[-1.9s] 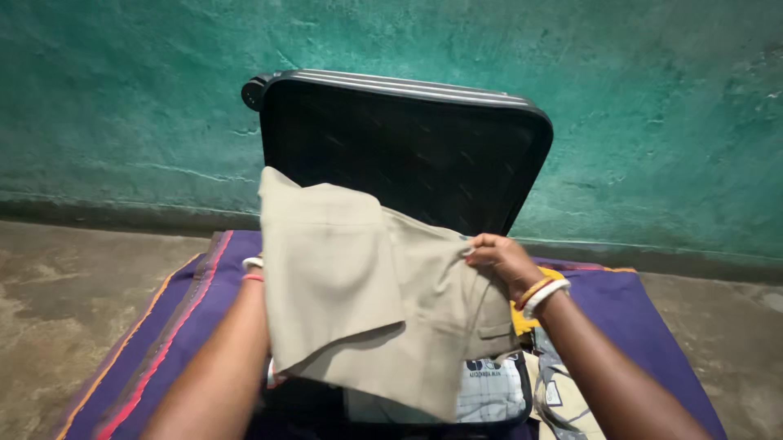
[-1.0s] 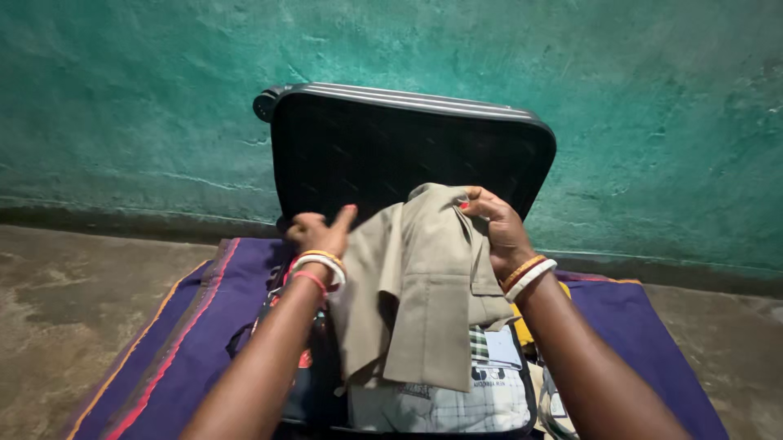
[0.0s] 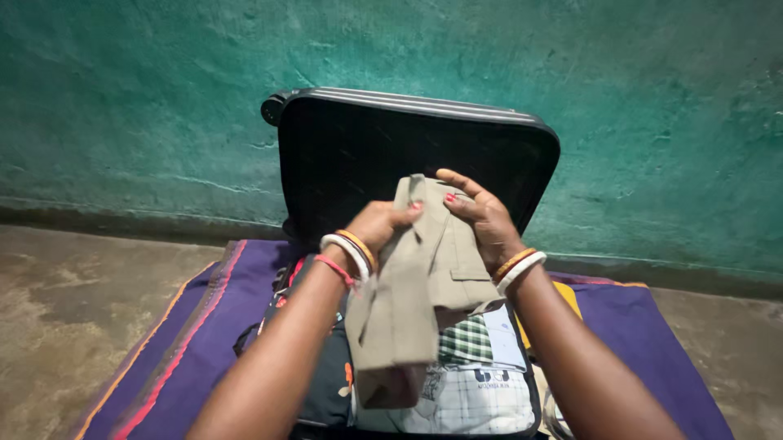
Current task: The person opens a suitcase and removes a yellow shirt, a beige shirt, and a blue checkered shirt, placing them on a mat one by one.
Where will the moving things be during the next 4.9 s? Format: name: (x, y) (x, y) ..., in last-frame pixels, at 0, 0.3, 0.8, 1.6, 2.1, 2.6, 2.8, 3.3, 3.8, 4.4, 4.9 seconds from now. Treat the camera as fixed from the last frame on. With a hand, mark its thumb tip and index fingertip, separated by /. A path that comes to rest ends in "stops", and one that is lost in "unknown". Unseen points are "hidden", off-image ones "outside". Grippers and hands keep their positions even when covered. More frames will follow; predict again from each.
khaki trousers: (416, 281) (419, 282) (410, 301) (426, 317) (423, 330) (421, 324) (421, 311) (440, 294) (426, 309) (413, 283) (421, 255)
left hand: (421, 209)/(428, 217) (404, 206)/(412, 209) (292, 133)/(308, 134) (415, 228)/(410, 237) (288, 297)/(275, 294) (306, 262)/(305, 268) (348, 213)/(352, 212) (431, 212)/(432, 219) (410, 172)/(433, 191) (394, 202)/(406, 205) (392, 173)/(414, 183)
right hand: (448, 199)/(440, 174) (454, 203)/(446, 176) (528, 204)/(519, 170) (529, 220)/(515, 187) (527, 239)/(515, 208) (522, 238)/(510, 208) (504, 232)/(495, 198) (443, 219)/(454, 168) (403, 240)/(428, 162) (456, 210)/(446, 199) (471, 263)/(441, 269)

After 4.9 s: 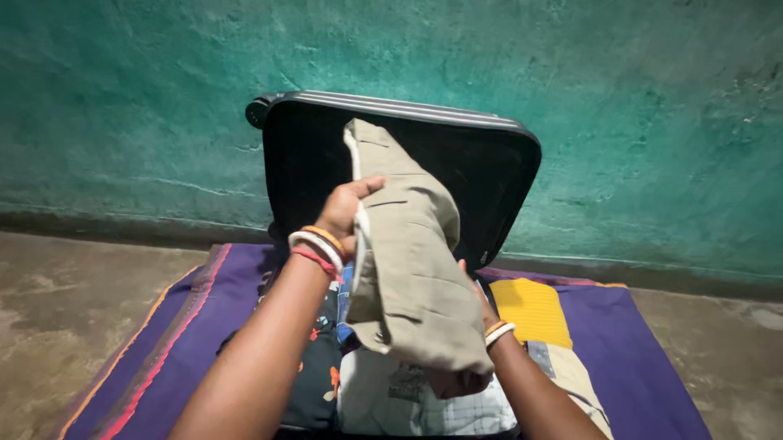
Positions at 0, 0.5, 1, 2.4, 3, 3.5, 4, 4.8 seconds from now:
khaki trousers: (410, 263) (411, 289) (422, 279) (394, 275) (395, 272) (393, 278) (395, 288) (414, 287)
left hand: (381, 181)/(402, 191) (315, 239)/(333, 245) (337, 269)/(346, 273) (383, 243)/(395, 247) (385, 234)/(398, 238) (378, 213)/(394, 217) (382, 218)/(397, 222) (376, 233)/(390, 240)
right hand: (459, 270)/(430, 276) (472, 248)/(464, 246) (467, 216)/(458, 210) (422, 240)/(424, 203) (433, 244)/(412, 250) (427, 260)/(412, 268) (429, 261)/(414, 269) (445, 271)/(435, 275)

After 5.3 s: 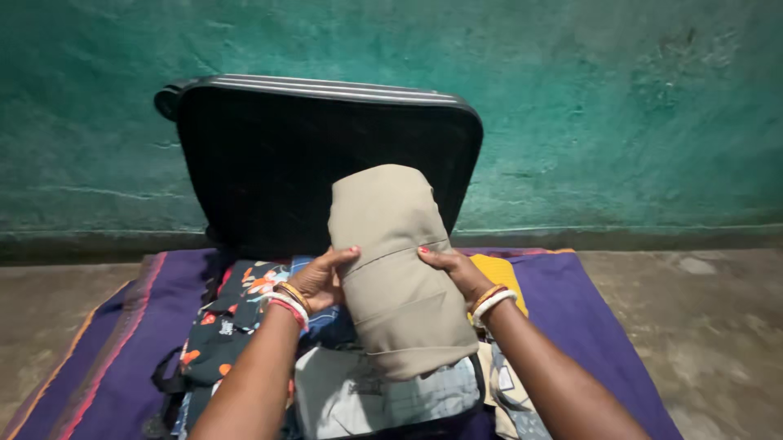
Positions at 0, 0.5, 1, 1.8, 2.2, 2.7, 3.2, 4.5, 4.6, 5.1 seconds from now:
khaki trousers: (399, 269) (463, 279) (524, 301) (592, 346) (601, 359) (615, 372) (604, 364) (582, 376) (581, 374) (572, 356)
left hand: (356, 249)/(365, 239) (429, 264)/(430, 246) (488, 286)/(483, 261) (560, 328)/(550, 295) (567, 341)/(558, 315) (579, 358)/(565, 330) (573, 353)/(561, 324) (560, 387)/(546, 349) stops
right hand: (421, 252)/(408, 253) (487, 265)/(474, 259) (543, 295)/(532, 288) (617, 347)/(608, 339) (624, 359)/(615, 353) (634, 371)/(629, 361) (622, 368)/(621, 355) (605, 349)/(601, 361) (604, 346)/(601, 363) (587, 340)/(595, 335)

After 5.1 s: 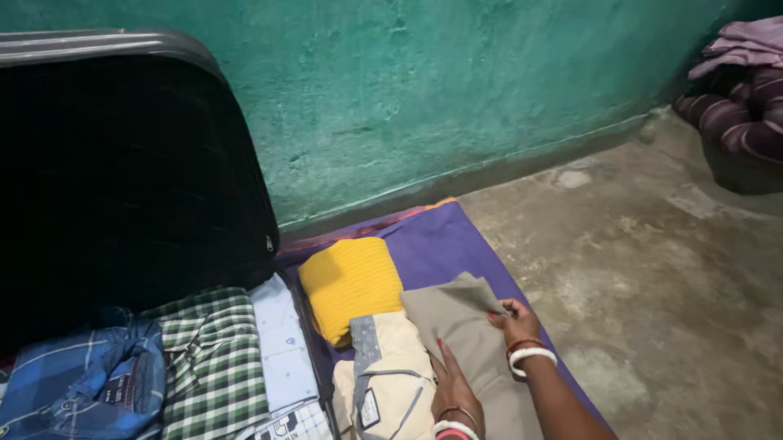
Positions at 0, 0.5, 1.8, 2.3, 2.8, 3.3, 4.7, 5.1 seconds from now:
khaki trousers: (471, 352) (477, 362) (442, 374) stops
blue checkered shirt: (83, 380) (83, 380) (83, 380) (83, 380) (83, 380) (83, 380) (83, 380) (135, 404)
left hand: (463, 396)/(442, 348) (471, 390)/(432, 340) (478, 402)/(466, 370) (455, 404)/(443, 366) (413, 378)/(412, 346) (320, 382)/(318, 349) (93, 434)/(102, 407) (87, 435)/(87, 399)
right hand: (490, 315)/(498, 304) (504, 325)/(513, 311) (472, 373)/(486, 342) (463, 380)/(469, 359) (422, 358)/(414, 351) (335, 374)/(326, 350) (170, 383)/(173, 362) (215, 365)/(218, 357)

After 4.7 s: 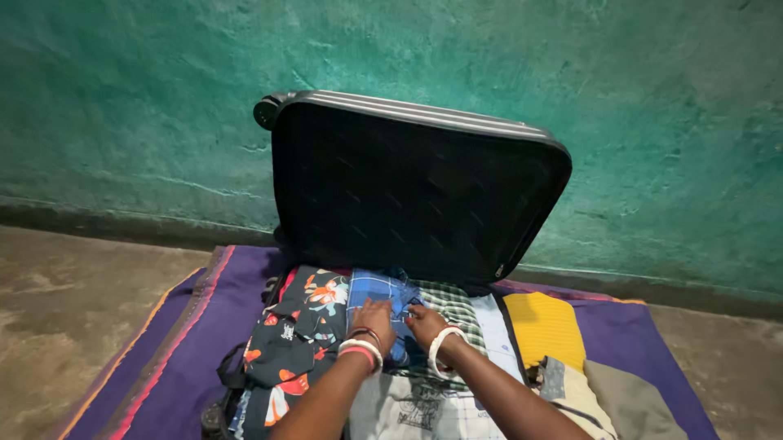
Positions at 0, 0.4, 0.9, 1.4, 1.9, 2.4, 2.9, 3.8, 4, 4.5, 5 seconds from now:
blue checkered shirt: (384, 312) (391, 320) (389, 320) (391, 315) (392, 310) (398, 286) (397, 287) (384, 270) (382, 269) (377, 271) (369, 278)
left hand: (385, 323)/(389, 311) (368, 323)/(369, 303) (389, 316)/(374, 306) (401, 304)/(381, 299) (393, 262)/(398, 281) (390, 257)/(410, 270) (352, 245)/(376, 248) (272, 241)/(314, 228) (282, 225)/(324, 212) (293, 238)/(333, 226) (309, 255)/(342, 241)
right hand: (408, 320)/(408, 308) (433, 324)/(433, 320) (415, 317)/(426, 327) (407, 308)/(408, 311) (406, 272)/(399, 286) (402, 255)/(400, 270) (435, 279)/(429, 279) (481, 274)/(467, 261) (478, 268)/(463, 254) (476, 261)/(460, 237) (451, 271)/(449, 245)

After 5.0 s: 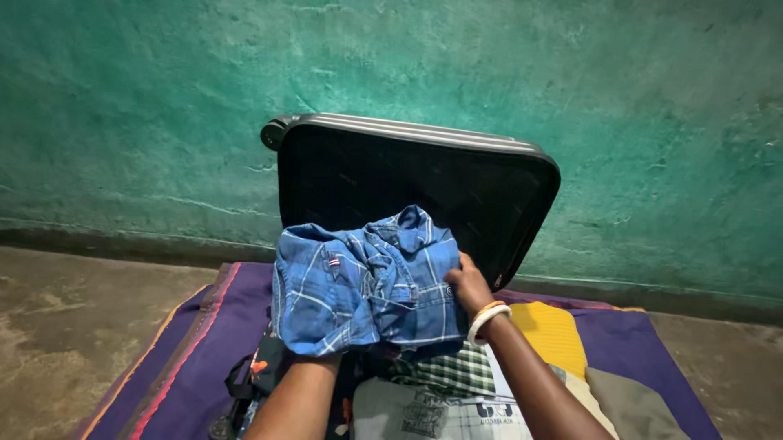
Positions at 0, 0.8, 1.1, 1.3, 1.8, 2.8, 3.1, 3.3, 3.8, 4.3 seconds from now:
blue checkered shirt: (369, 285) (368, 291) (370, 294) (373, 295) (367, 291) (373, 292) (381, 282) (388, 281) (386, 286) (377, 283)
left hand: (312, 264)/(343, 251) (328, 261)/(358, 252) (314, 259)/(342, 249) (311, 257)/(340, 247) (330, 255)/(357, 246) (312, 248)/(335, 240) (287, 244)/(312, 236) (285, 243)/(308, 235) (297, 243)/(318, 238) (335, 244)/(350, 240)
right hand: (448, 278)/(446, 253) (396, 274)/(438, 250) (437, 280)/(431, 261) (444, 274)/(435, 264) (405, 276)/(408, 261) (452, 284)/(444, 276) (501, 276)/(501, 270) (515, 274)/(512, 264) (506, 275)/(500, 251) (462, 268)/(454, 239)

